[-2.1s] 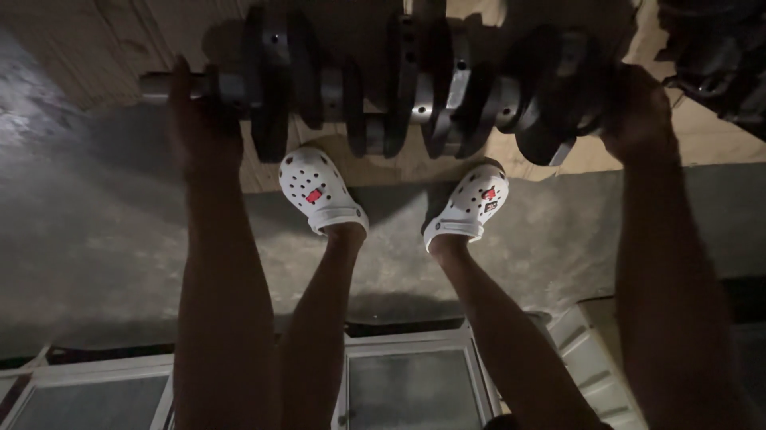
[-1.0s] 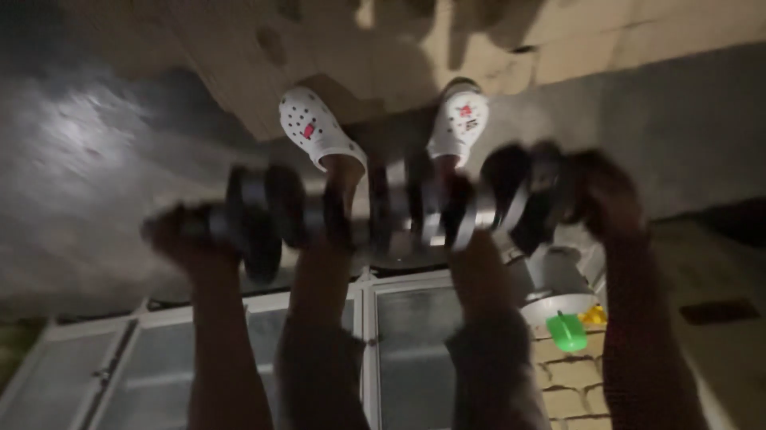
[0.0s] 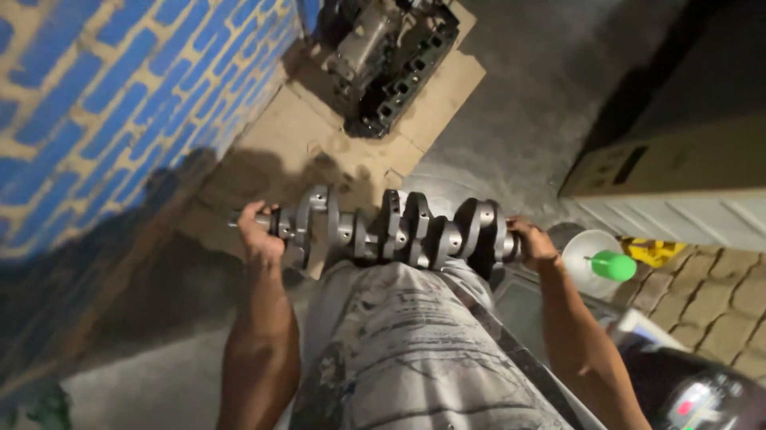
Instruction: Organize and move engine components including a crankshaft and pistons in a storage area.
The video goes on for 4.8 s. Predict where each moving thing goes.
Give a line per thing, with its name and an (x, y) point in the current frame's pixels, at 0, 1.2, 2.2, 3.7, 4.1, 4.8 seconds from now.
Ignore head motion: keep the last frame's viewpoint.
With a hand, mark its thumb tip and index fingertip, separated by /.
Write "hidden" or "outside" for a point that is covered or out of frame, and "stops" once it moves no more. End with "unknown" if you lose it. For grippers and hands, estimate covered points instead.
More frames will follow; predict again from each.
steel crankshaft: (389, 233) (524, 117) outside outside outside outside
left hand: (259, 198)/(259, 203) (445, 17)/(440, 22) outside outside outside outside
right hand: (513, 224)/(503, 217) (620, 164)/(604, 161) outside outside outside outside

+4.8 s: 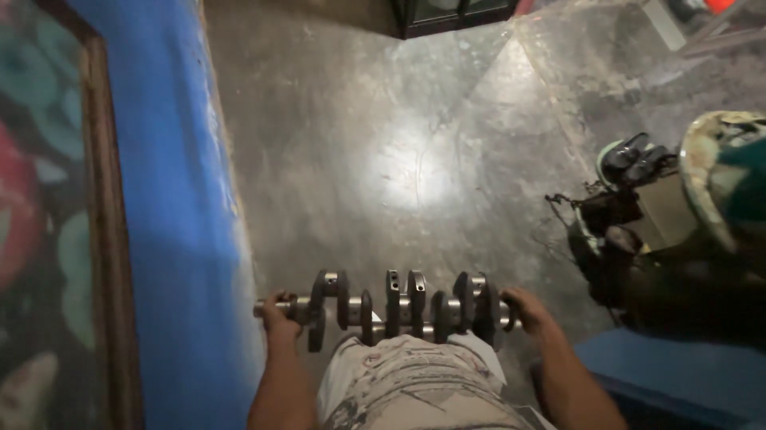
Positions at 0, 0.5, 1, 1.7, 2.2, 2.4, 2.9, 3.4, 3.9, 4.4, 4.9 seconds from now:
steel crankshaft: (397, 308) (370, 170) (350, 72) outside outside outside outside outside outside outside outside
left hand: (281, 289)/(282, 294) (263, 174)/(265, 177) (252, 64)/(253, 68) outside outside outside outside outside outside outside outside
right hand: (503, 291)/(496, 294) (451, 127)/(447, 132) (421, 36)/(418, 44) outside outside outside outside outside outside outside outside

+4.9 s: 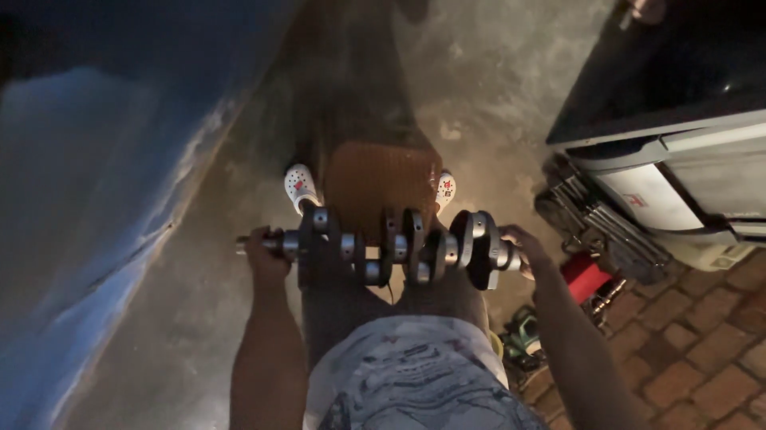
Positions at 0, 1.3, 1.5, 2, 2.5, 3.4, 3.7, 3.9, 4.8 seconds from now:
steel crankshaft: (393, 248) (376, 218) (378, 217) (378, 216) (390, 222) (390, 222) (390, 222) (390, 222) hidden
left hand: (262, 227)/(266, 232) (262, 186)/(270, 191) (256, 187)/(268, 194) (296, 212)/(269, 188) (238, 258)/(244, 245) (305, 306)/(312, 289) (324, 363)/(334, 347) (322, 428)/(331, 409) outside
right hand: (502, 235)/(494, 229) (480, 206)/(475, 203) (485, 206)/(484, 205) (439, 274)/(452, 273) (392, 361)/(403, 352) outside outside outside outside

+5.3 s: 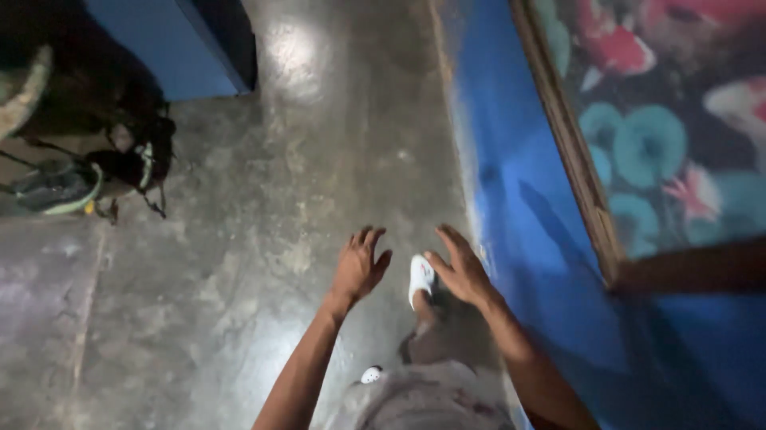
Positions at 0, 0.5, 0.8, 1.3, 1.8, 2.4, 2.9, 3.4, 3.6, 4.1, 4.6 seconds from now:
left hand: (389, 249)/(382, 224) (370, 83)/(356, 64) (321, 7)/outside outside outside outside outside outside outside outside outside
right hand: (429, 254)/(440, 226) (398, 73)/(400, 47) outside outside outside outside outside outside outside outside outside

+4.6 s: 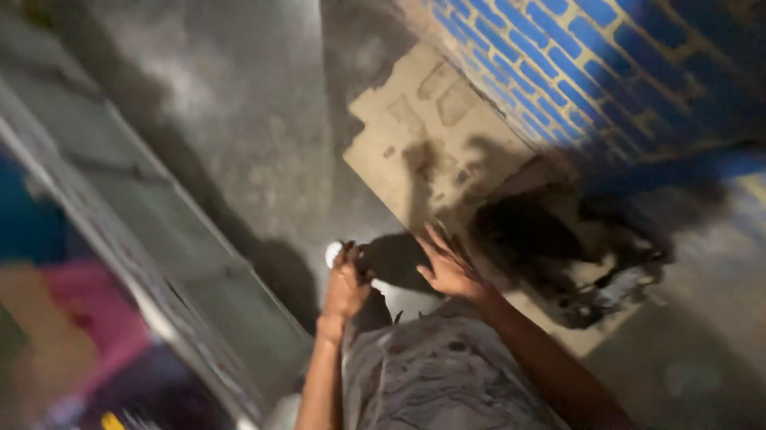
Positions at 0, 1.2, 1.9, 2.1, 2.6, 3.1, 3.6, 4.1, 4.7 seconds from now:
torn stained cardboard sheet: (437, 143) (437, 143) (437, 143) (421, 164) (413, 149) (383, 150) (343, 219) (382, 336) outside
left hand: (370, 273)/(364, 248) (383, 166)/(382, 161) (345, 166)/(336, 156) (351, 162)/(339, 152) (331, 145)/(329, 144) (316, 126)/(320, 128) (350, 171)/(356, 177) (392, 287)/(397, 287) (539, 406)/(553, 401)
right hand: (419, 269)/(419, 235) (409, 199)/(435, 192) (415, 247)/(431, 255) (426, 240)/(429, 245) (395, 235)/(397, 237) (386, 244)/(392, 237) (356, 307)/(374, 294) (367, 415)/(374, 414) outside

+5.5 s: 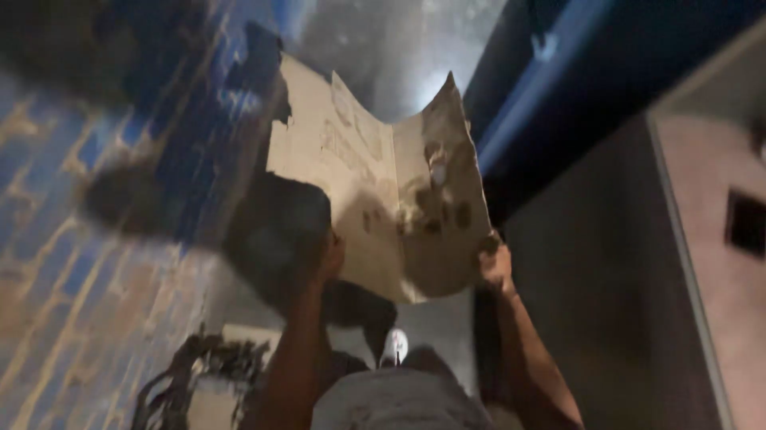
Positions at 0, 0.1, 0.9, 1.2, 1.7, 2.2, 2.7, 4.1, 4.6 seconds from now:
torn stained cardboard sheet: (389, 197) (406, 135) outside outside outside outside outside outside outside
left hand: (340, 227)/(331, 214) (354, 164)/(347, 159) outside outside outside outside outside outside outside
right hand: (494, 228)/(494, 228) (489, 169)/(489, 170) outside outside outside outside outside outside outside

